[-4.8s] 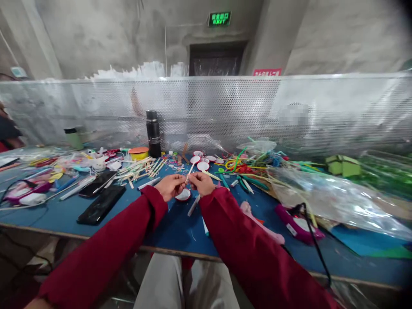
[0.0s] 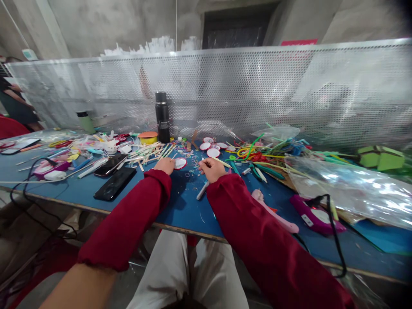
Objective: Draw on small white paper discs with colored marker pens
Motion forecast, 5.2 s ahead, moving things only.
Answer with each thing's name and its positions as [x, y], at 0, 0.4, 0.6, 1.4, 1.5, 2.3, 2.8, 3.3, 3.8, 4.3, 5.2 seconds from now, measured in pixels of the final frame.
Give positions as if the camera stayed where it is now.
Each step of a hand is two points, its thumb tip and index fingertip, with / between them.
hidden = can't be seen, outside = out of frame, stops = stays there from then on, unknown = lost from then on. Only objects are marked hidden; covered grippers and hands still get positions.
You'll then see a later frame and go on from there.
wooden craft stick: [220, 161] [220, 162] [220, 161] [195, 160] [195, 161] [199, 166] [201, 168] [202, 167] [193, 157] [184, 152] [182, 127]
left hand: [174, 159]/[174, 166] [168, 152]/[171, 155] [183, 159]/[184, 158] [190, 161]/[191, 164] [190, 161]/[191, 165] [193, 175]/[193, 174] [193, 174]/[193, 175] [196, 172]/[198, 171] [193, 161]/[194, 166] [185, 157]/[189, 158] [182, 133]/[187, 136]
right hand: [200, 162]/[200, 166] [200, 161]/[200, 166] [193, 164]/[195, 163] [204, 155]/[202, 161] [204, 154]/[203, 158] [206, 154]/[206, 160] [204, 160]/[205, 164] [207, 158]/[206, 162] [209, 154]/[205, 157] [223, 148]/[218, 151] [225, 140]/[222, 138]

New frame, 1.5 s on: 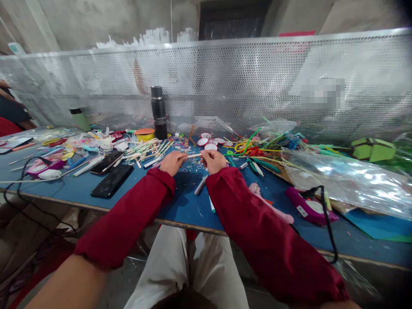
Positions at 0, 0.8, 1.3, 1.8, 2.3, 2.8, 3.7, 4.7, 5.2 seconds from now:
wooden craft stick: [193, 156] [197, 162] [199, 164] [200, 162] [191, 153] [182, 148] [179, 123] [184, 137] [186, 139]
left hand: [188, 157]/[189, 161] [191, 170]/[192, 170] [191, 170]/[192, 171] [194, 167]/[196, 167] [191, 156]/[192, 161] [183, 153]/[186, 154] [179, 129]/[184, 132] [186, 142]/[188, 147] [186, 142]/[188, 147]
right hand: [201, 149]/[201, 154] [203, 149]/[203, 155] [202, 155]/[202, 159] [204, 153]/[204, 158] [206, 149]/[203, 153] [220, 143]/[215, 147] [222, 135]/[219, 133] [204, 159]/[209, 158] [211, 164]/[212, 164]

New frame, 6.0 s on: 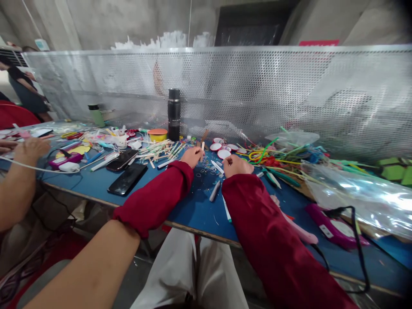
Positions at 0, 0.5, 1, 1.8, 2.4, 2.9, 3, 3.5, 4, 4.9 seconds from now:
wooden craft stick: [203, 149] [203, 149] [206, 151] [207, 156] [211, 162] [213, 164] [214, 165] [211, 160] [209, 158] [214, 156]
white marker with purple end: [218, 167] [214, 162] [218, 162] [218, 158] [221, 156] [223, 156] [224, 156] [233, 154] stops
left hand: [203, 150]/[203, 155] [205, 151]/[205, 153] [207, 153]/[205, 157] [208, 159]/[205, 161] [217, 167]/[209, 166] [218, 172]/[212, 171] [218, 174]/[214, 172] [214, 168]/[213, 166] [215, 166]/[211, 162] [217, 158]/[217, 159]
right hand: [226, 159]/[225, 161] [218, 162]/[221, 162] [220, 164]/[222, 161] [220, 161]/[214, 151] [216, 159]/[217, 156] [217, 157]/[218, 153] [217, 157]/[219, 154] [224, 150]/[228, 149] [228, 147]/[222, 147] [226, 151]/[226, 149]

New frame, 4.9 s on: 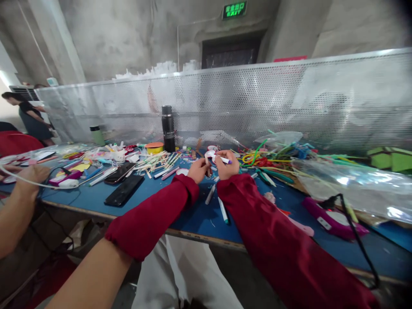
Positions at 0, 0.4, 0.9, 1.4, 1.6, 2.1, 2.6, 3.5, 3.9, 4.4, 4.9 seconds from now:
wooden craft stick: [207, 163] [203, 159] [202, 161] [199, 160] [200, 160] [200, 161] [203, 161] [202, 165] stops
white marker with purple end: [223, 160] [228, 158] [234, 152] [225, 169] [226, 169] [226, 181] [226, 181] hidden hidden hidden hidden
white marker with teal end: [223, 209] [223, 209] [223, 209] [223, 209] [223, 209] [224, 184] [225, 155] [214, 165] stops
left hand: [211, 165]/[210, 165] [207, 164]/[208, 164] [205, 163]/[205, 160] [202, 161]/[203, 160] [203, 162]/[203, 161] [203, 162]/[204, 161] [208, 162]/[207, 162] [208, 168]/[205, 165] stops
right hand: [218, 156]/[218, 155] [218, 154]/[219, 155] [228, 147]/[227, 148] [221, 165]/[229, 166] [224, 167]/[229, 168] [217, 210]/[220, 218] [221, 153]/[222, 152] [209, 161]/[209, 162] stops

